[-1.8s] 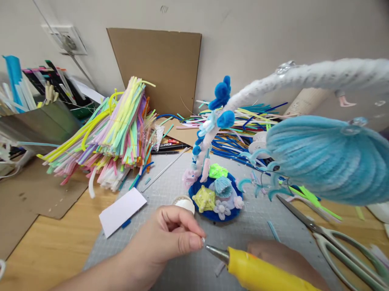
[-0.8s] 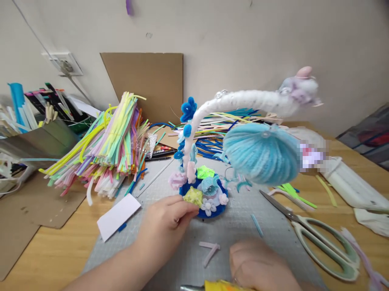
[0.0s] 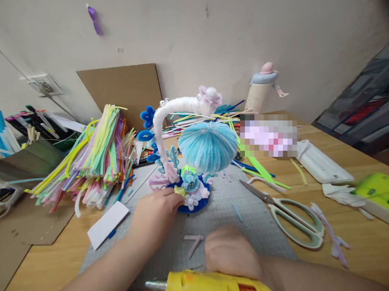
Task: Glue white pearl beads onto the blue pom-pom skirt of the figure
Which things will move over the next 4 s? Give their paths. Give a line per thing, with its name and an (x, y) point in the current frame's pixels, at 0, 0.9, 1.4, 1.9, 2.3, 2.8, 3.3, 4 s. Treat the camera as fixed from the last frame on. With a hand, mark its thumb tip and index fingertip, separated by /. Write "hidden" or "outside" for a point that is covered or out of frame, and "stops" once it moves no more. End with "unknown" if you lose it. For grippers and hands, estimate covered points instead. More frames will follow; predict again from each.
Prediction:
yellow hot glue gun: (213, 284) (212, 280) (212, 279) (212, 279) (213, 278) (212, 278) (206, 273) (206, 273)
left hand: (176, 201)/(181, 206) (176, 200)/(181, 198) (176, 202)/(182, 205) (177, 201)/(182, 205) (178, 200)/(183, 201) (150, 210)/(155, 211) (148, 214)/(156, 217) (151, 210)/(159, 213)
right hand: outside/(215, 285) (215, 285)/(217, 284) (214, 284)/(214, 282) (214, 286)/(214, 282) (212, 285)/(215, 281) (213, 284)/(212, 281) (209, 280)/(209, 280) (209, 286)/(211, 278)

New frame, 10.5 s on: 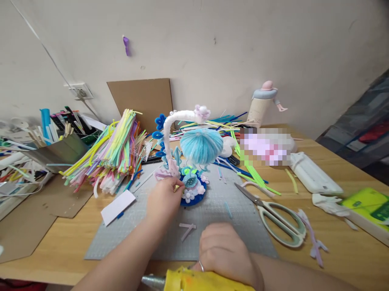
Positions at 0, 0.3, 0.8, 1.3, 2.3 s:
right hand: (201, 282)/(200, 278) (204, 288)/(202, 284) (207, 290)/(200, 284) stops

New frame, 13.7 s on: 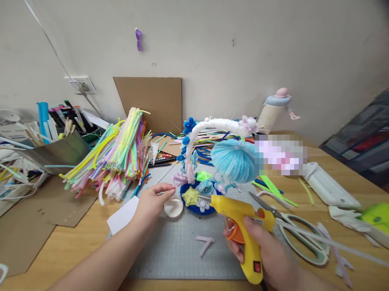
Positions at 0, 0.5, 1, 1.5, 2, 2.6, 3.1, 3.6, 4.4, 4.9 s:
yellow hot glue gun: (243, 220) (269, 248) (257, 235) stops
pipe-cleaner jellyfish figure on blue base: (208, 166) (208, 166) (208, 166) (207, 168) (198, 164) (197, 165) (200, 165) (205, 165) (206, 163) (203, 161)
white pearl bead: (175, 189) hidden hidden hidden hidden (172, 210) hidden hidden hidden hidden
left hand: (179, 190)/(174, 189) (167, 163)/(170, 163) unknown
right hand: (245, 220)/(227, 232) (255, 229)/(260, 262) (247, 223)/(268, 246) (232, 177)/(224, 184) (222, 167)/(217, 172) (211, 194)/(204, 193) (201, 180)/(193, 181) (197, 183)/(194, 179) stops

